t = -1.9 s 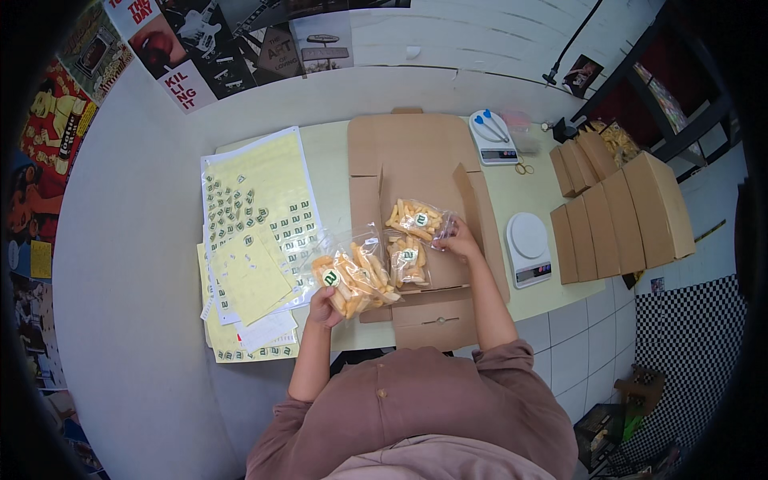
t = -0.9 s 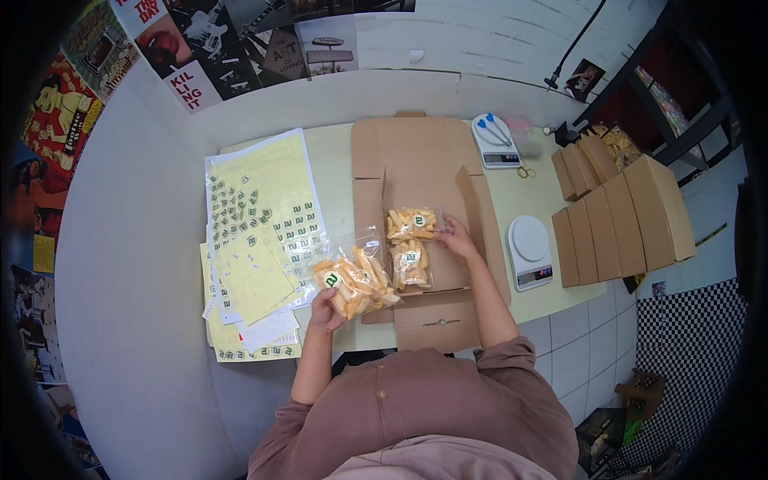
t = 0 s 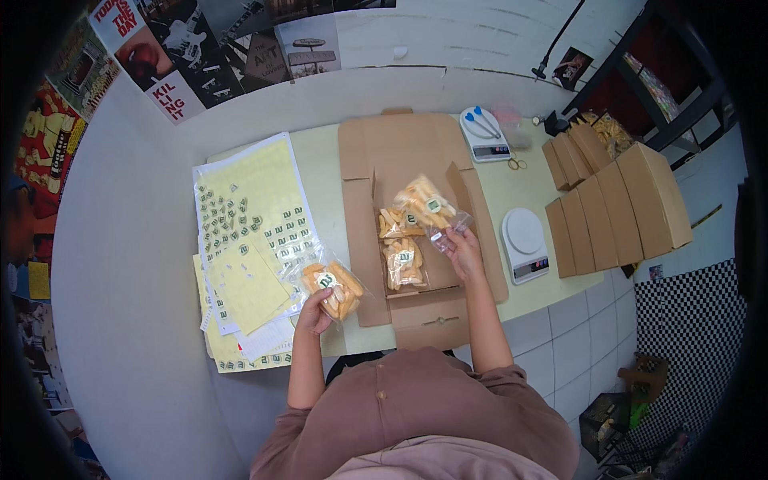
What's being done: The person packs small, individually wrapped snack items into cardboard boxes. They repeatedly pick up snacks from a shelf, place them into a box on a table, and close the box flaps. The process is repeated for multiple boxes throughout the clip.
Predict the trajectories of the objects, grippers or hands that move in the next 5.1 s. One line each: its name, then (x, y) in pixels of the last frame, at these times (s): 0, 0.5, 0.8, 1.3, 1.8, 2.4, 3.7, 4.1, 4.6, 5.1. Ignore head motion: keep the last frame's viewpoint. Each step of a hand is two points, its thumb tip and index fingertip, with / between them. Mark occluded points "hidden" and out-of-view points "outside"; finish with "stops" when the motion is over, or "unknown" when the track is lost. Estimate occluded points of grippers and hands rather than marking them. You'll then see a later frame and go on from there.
clear bag of snack sticks: (430, 206) (444, 217) (444, 213) (444, 213) (444, 213) (444, 213) hidden hidden hidden hidden
clear bag of thick snack sticks: (331, 288) (335, 281) (346, 276) (425, 251) (438, 261) (438, 262) hidden hidden hidden hidden
left hand: (328, 289)/(336, 274) (328, 280)/(334, 269) (336, 273)/(343, 264) (389, 266)/(377, 243) (433, 251)/(431, 218) (436, 255)/(431, 214) outside outside outside outside
right hand: (447, 229)/(445, 223) (450, 237)/(449, 235) (460, 245)/(458, 245) (448, 248)/(444, 235) (453, 251)/(446, 240) (454, 260)/(457, 243) outside outside outside outside

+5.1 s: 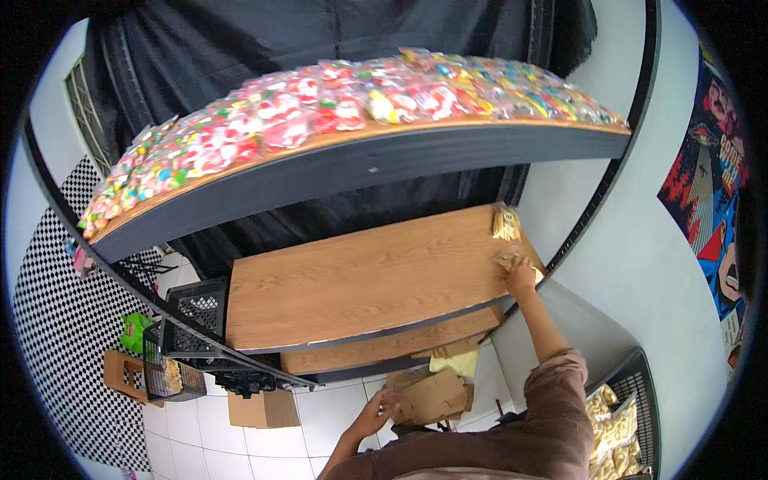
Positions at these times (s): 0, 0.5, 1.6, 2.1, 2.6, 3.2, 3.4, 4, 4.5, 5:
clear bag of pale snack sticks: (516, 265) (392, 338) (286, 472) hidden hidden hidden hidden hidden hidden hidden
clear bag of thick pale snack sticks: (505, 223) (505, 223) (285, 427) outside outside hidden hidden hidden hidden hidden
left hand: (396, 407)/(390, 390) (392, 341)/(396, 334) (286, 470)/(291, 458) outside outside unknown
right hand: (508, 278)/(513, 255) (426, 352)/(413, 335) (305, 444)/(283, 428) outside unknown

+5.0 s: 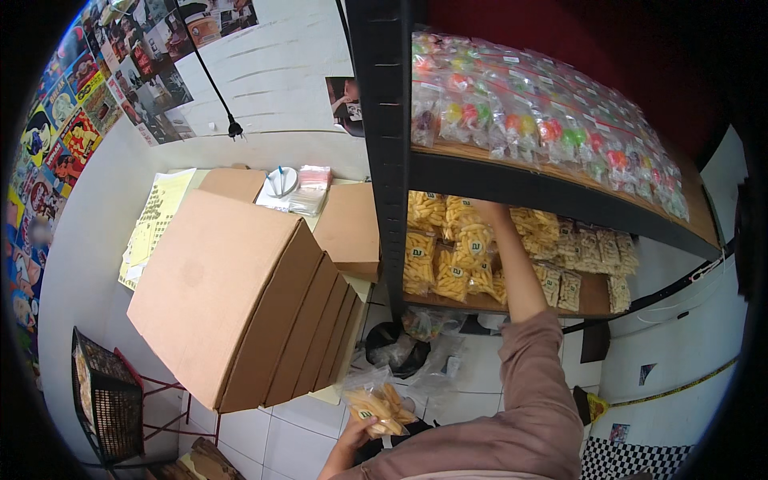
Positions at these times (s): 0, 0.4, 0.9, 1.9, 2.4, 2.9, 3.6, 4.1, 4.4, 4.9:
clear bag of pale snack sticks: hidden (391, 381) (390, 396) (377, 405) (363, 429) (232, 459) (171, 423) (126, 345) (118, 300) (133, 273)
clear bag of thick pale snack sticks: (374, 406) (377, 386) (374, 401) (364, 409) (356, 432) (238, 464) (183, 433) (135, 360) (124, 313) (137, 280)
clear bag of yellow snack sticks: hidden (418, 372) (410, 391) (397, 400) (387, 421) hidden hidden (146, 346) (138, 303) (152, 280)
clear bag of yellow snack sticks: (473, 244) (473, 244) (473, 244) (472, 244) (486, 289) (301, 441) (156, 340) (138, 273) (135, 272) (154, 251)
left hand: (376, 418)/(378, 400) (368, 400)/(388, 377) (368, 412)/(384, 395) (362, 419)/(374, 402) (354, 440)/(363, 422) (233, 473)/(241, 456) (175, 438)/(184, 426) (128, 365)/(140, 354) (115, 317)/(131, 306) (126, 283)/(145, 274)

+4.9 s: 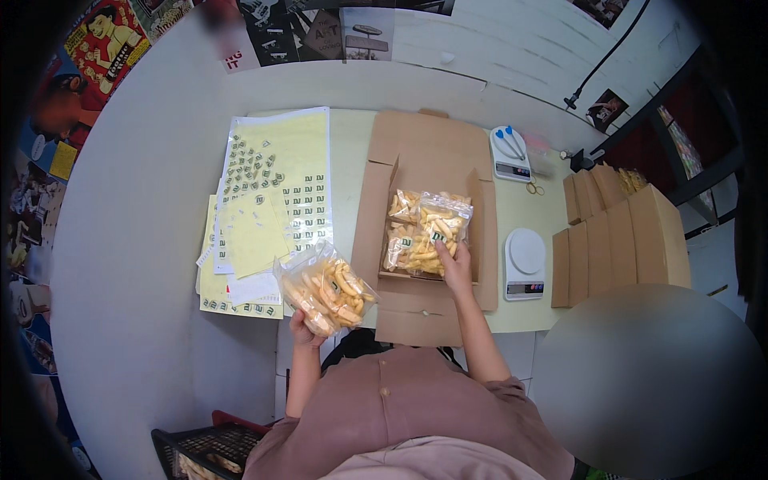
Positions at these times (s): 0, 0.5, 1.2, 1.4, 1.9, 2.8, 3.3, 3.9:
clear bag of pale snack sticks: (329, 289) (314, 292) (365, 311) (342, 304) (289, 281) (458, 217) stops
clear bag of thick pale snack sticks: (310, 298) (297, 302) (333, 306) (316, 301) (271, 291) (332, 270) (401, 256) (441, 257)
clear bag of yellow snack sticks: (350, 287) (336, 286) (391, 302) (425, 212) (421, 203) stops
clear bag of yellow snack sticks: (437, 235) (405, 243) stops
left hand: (293, 313)/(311, 282) (285, 317)/(299, 286) (330, 321)/(352, 281) (308, 313)/(334, 265) (263, 303)/(280, 276) (340, 273)/(335, 258) (387, 258)/(390, 244) (425, 267)/(430, 242)
right hand: (435, 243)/(437, 237) (400, 248)/(430, 222) (392, 266)/(388, 251) (447, 220)/(451, 210) (441, 213)/(461, 196) (453, 231)/(456, 226) (425, 267)/(430, 249) (455, 260)/(453, 246)

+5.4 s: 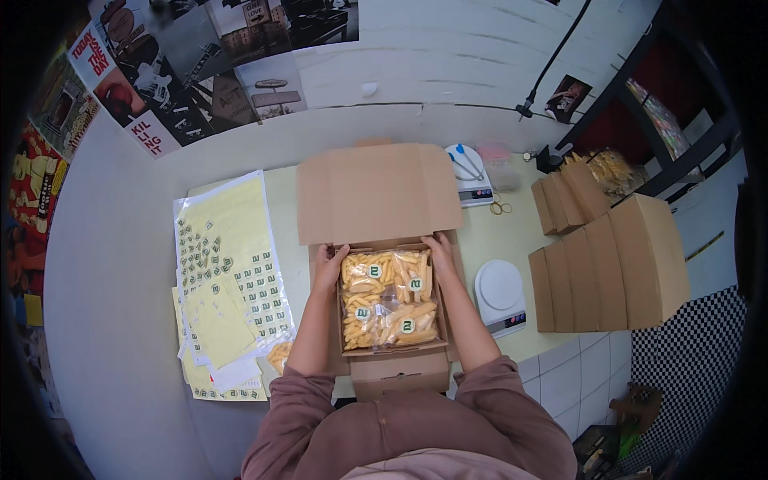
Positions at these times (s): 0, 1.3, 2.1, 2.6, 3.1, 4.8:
left hand: (347, 246)/(340, 241) (336, 292)/(332, 275) (372, 343)/(344, 319) (366, 343)/(346, 322) (361, 338)/(350, 323) (505, 353)/(498, 322)
right hand: (426, 235)/(432, 228) (437, 275)/(444, 258) (419, 345)/(430, 323) (419, 344)/(428, 324) (421, 336)/(428, 327) (592, 350)/(586, 342)

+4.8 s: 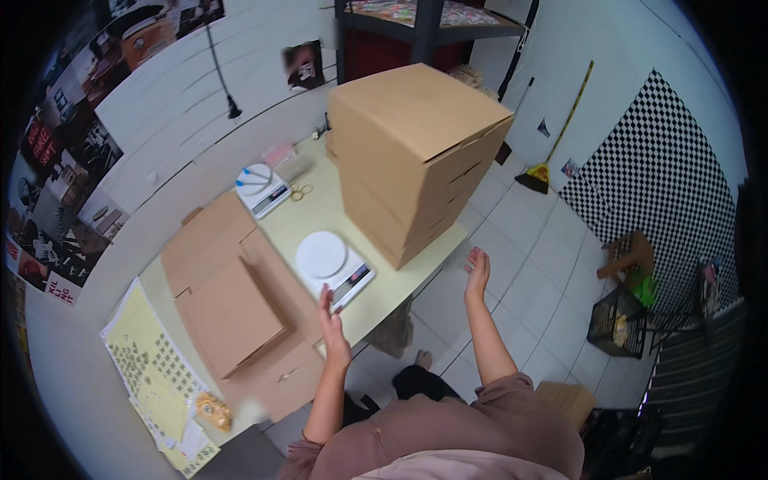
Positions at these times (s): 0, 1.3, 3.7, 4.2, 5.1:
stack of closed cardboard boxes: (414, 162) (535, 235) (578, 366) (565, 369) (571, 382)
left hand: (332, 311)/(322, 288) (464, 267)/(469, 268) unknown
right hand: (481, 251)/(474, 248) (563, 280)/(540, 279) (551, 387)/(546, 383) (537, 388)/(534, 384) (533, 387)/(532, 384)

